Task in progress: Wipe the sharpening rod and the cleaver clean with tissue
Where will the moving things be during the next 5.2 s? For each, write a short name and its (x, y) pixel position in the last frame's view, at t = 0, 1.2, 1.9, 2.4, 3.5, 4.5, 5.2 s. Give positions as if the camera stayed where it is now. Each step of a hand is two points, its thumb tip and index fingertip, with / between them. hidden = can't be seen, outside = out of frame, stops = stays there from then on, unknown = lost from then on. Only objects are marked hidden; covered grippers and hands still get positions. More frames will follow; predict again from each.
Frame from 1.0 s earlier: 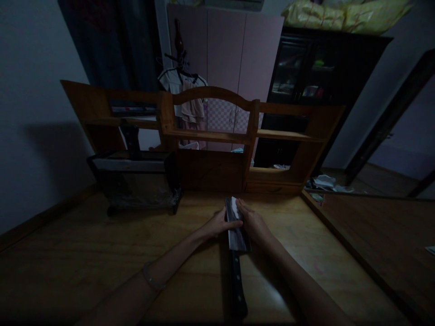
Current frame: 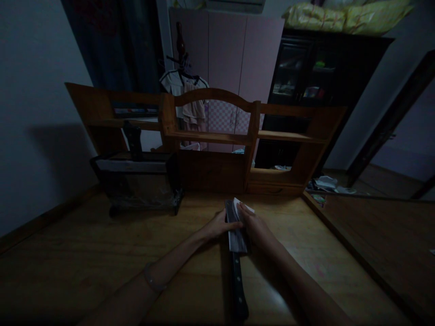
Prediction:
steel cleaver with black handle: (237, 245) (238, 245) (235, 245) hidden (229, 241) (229, 244) (228, 238)
white tissue: hidden (238, 217) (238, 214) (237, 216) (226, 223) (235, 210) (243, 231)
left hand: (242, 225)/(241, 210) (237, 212)/(242, 212) (226, 201)/(240, 215) unknown

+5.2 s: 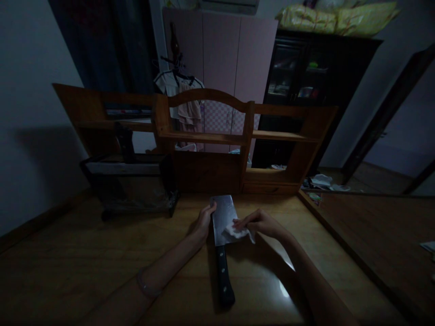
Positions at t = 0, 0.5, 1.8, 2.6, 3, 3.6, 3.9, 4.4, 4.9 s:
white tissue: (238, 231) (242, 233) (233, 218) (223, 223) (220, 229) (240, 233) (235, 214) (236, 220) (230, 219)
right hand: (246, 227)/(238, 227) (249, 225)/(240, 228) (239, 222)/(225, 215) (227, 235)/(215, 226) (227, 235)/(214, 232) (243, 235)/(237, 239) (243, 218)/(231, 209) (247, 225)/(232, 211) (242, 228)/(227, 208)

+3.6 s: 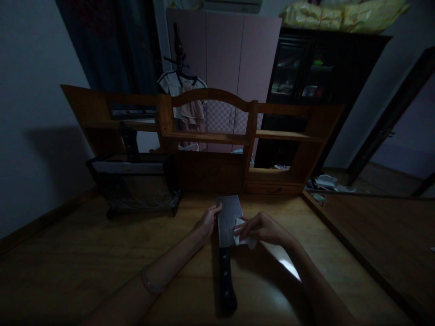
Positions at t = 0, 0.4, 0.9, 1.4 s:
white tissue: (243, 234) (238, 215) (239, 220) (233, 219)
right hand: (246, 236)/(240, 239) (246, 218)/(234, 209) (250, 226)/(235, 211) (245, 229)/(230, 208)

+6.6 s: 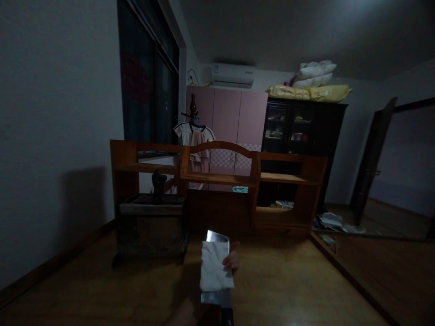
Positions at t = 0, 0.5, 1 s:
white tissue: (220, 263) (217, 267) (229, 260)

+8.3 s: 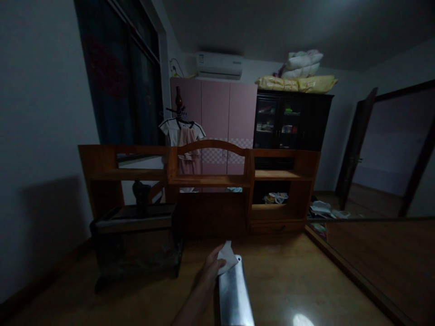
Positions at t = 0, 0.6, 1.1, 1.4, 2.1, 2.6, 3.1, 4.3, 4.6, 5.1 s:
steel cleaver with black handle: hidden hidden (236, 305) (241, 308) (244, 304) (248, 307) (250, 306) (253, 308) (252, 303) (257, 308)
white tissue: (226, 257) (227, 257) (223, 247) (239, 256) (239, 255) (246, 263) (243, 264) (243, 286) (247, 263) (255, 267)
left hand: (225, 263)/(226, 246) (227, 260)/(226, 244) (224, 246)/(224, 238) (238, 256)/(240, 242) (244, 264)/(246, 245) (251, 274)/(254, 253) (247, 271)/(250, 251) (235, 254)/(251, 278) (244, 266)/(254, 260) (262, 292)/(269, 270)

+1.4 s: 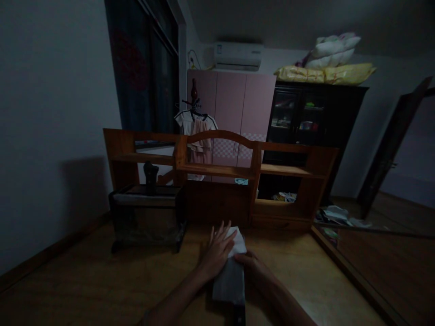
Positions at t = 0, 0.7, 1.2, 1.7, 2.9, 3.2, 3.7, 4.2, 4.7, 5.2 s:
steel cleaver with black handle: (232, 288) (236, 286) (239, 289) (241, 288) (243, 291) (244, 286) (248, 292) (247, 290) stops
white tissue: (236, 242) (236, 241) (242, 249) (239, 250) (236, 269) (243, 249) (250, 254) (251, 262) (241, 255) (250, 256)
left hand: (235, 242)/(238, 230) (239, 250)/(244, 234) (246, 260)/(251, 241) (242, 257)/(247, 240) (232, 239)/(245, 264) (239, 251)/(249, 248) (253, 277)/(264, 259) (251, 275)/(266, 264) (241, 262)/(255, 254) (250, 270)/(263, 259)
right hand: (237, 259)/(233, 251) (242, 265)/(235, 245) (251, 234)/(237, 239) (258, 234)/(243, 239) (260, 233)/(242, 238) (264, 234)/(247, 234) (266, 236)/(248, 238) (264, 236)/(248, 240) (265, 236)/(250, 237) (262, 235)/(246, 241)

